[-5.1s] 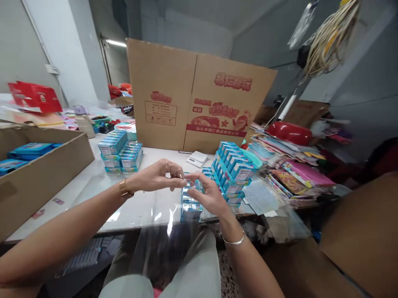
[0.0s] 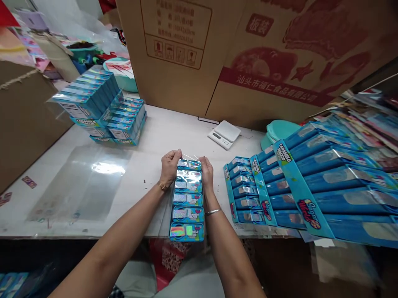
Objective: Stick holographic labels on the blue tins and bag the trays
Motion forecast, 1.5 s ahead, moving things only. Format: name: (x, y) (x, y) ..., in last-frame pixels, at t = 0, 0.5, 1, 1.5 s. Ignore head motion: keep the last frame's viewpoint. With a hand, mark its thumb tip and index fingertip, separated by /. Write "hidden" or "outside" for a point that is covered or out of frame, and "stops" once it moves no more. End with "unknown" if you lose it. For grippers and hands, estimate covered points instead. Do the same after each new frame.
tray of blue tins: (188, 200) (187, 198) (175, 192) (116, 102)
clear plastic bag: (188, 200) (187, 200) (175, 192) (117, 102)
left hand: (182, 149)/(181, 159) (156, 157)/(162, 154) (143, 208)/(162, 187) (48, 74)/(97, 81)
right hand: (202, 156)/(199, 164) (217, 162)/(210, 159) (190, 203)/(184, 187) (122, 96)/(117, 95)

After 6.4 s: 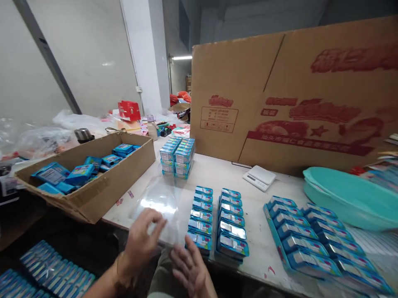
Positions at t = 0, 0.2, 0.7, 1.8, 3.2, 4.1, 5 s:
clear plastic bag: (159, 211) (186, 242) (233, 281) outside outside outside outside
left hand: (166, 220)/(164, 227) (201, 284)/(206, 279) (214, 241)/(214, 235) (247, 266)/(249, 260) (233, 269)/(234, 271) (237, 276)/(236, 285) (236, 272)/(229, 287)
right hand: (208, 267)/(188, 234) (210, 261)/(201, 247) (272, 297)/outside (299, 280)/(293, 294) (265, 267)/(253, 265) outside (275, 286)/(270, 297)

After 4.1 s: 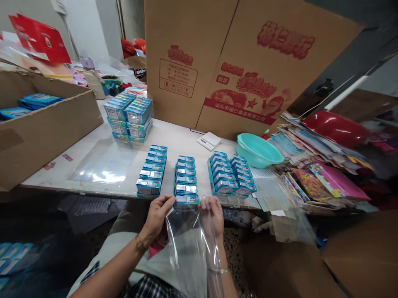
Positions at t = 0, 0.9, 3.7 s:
clear plastic bag: (192, 248) (188, 248) (196, 190)
left hand: (175, 198)/(175, 204) (176, 198)/(171, 209) (182, 164)/(185, 161)
right hand: (213, 198)/(211, 208) (200, 199)/(197, 207) (203, 168)/(198, 165)

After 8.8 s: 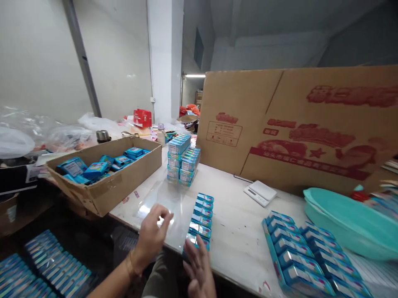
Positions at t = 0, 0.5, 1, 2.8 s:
clear plastic bag: (163, 211) (225, 294) outside outside
left hand: (171, 214)/(169, 222) (198, 234)/(198, 208) (225, 251)/(235, 249) (198, 262)/(200, 259)

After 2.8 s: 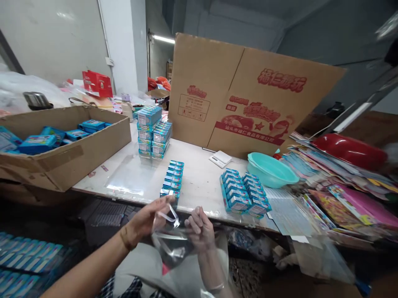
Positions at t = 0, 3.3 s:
tray of blue tins: (172, 182) (186, 186)
clear plastic bag: (183, 248) (184, 191)
left hand: (169, 197)/(171, 197) (181, 165)/(182, 163)

